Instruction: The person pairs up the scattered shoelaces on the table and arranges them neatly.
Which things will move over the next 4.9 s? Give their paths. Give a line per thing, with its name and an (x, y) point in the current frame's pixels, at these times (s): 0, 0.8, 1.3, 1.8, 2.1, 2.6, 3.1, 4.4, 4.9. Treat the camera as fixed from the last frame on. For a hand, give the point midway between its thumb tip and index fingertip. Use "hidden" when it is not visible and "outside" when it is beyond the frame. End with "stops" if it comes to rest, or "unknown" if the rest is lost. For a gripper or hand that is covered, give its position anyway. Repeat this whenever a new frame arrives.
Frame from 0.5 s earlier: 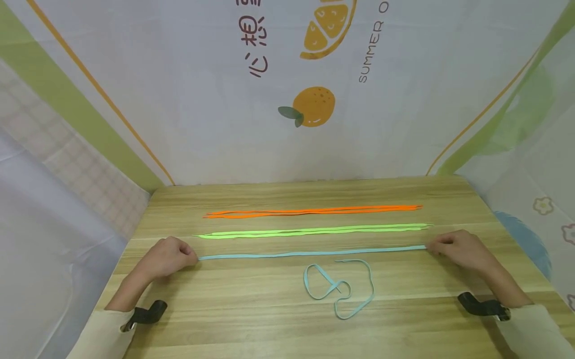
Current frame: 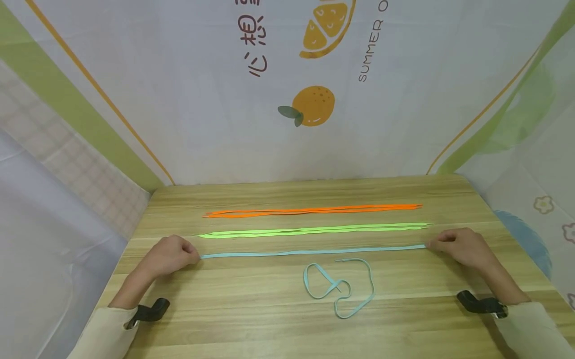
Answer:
light blue shoelace: (342, 287) (342, 287) (342, 287) (342, 287) (342, 287) (342, 287) (344, 288) (321, 295) (326, 292)
left hand: (190, 262) (194, 259) (197, 252) (255, 251) (293, 263) (325, 279) (327, 285) (273, 291) (240, 280)
right hand: (428, 245) (427, 246) (426, 241) (385, 246) (359, 258) (342, 263) (342, 265) (376, 267) (408, 262)

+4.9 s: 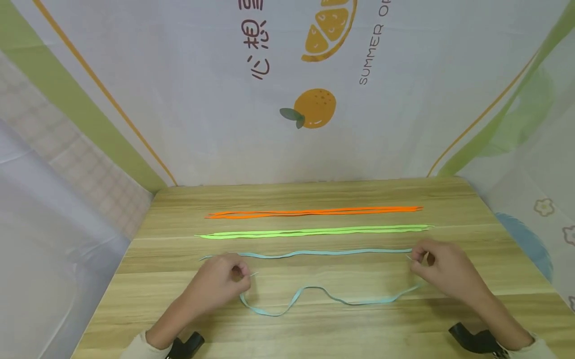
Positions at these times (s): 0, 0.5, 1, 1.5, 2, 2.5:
light blue shoelace: (327, 293) (324, 263) (323, 261) (323, 259) (321, 264) (317, 259)
left hand: (241, 280) (198, 262) (192, 259) (193, 263) (192, 269) (192, 262)
right hand: (409, 263) (435, 248) (446, 248) (446, 248) (440, 253) (431, 252)

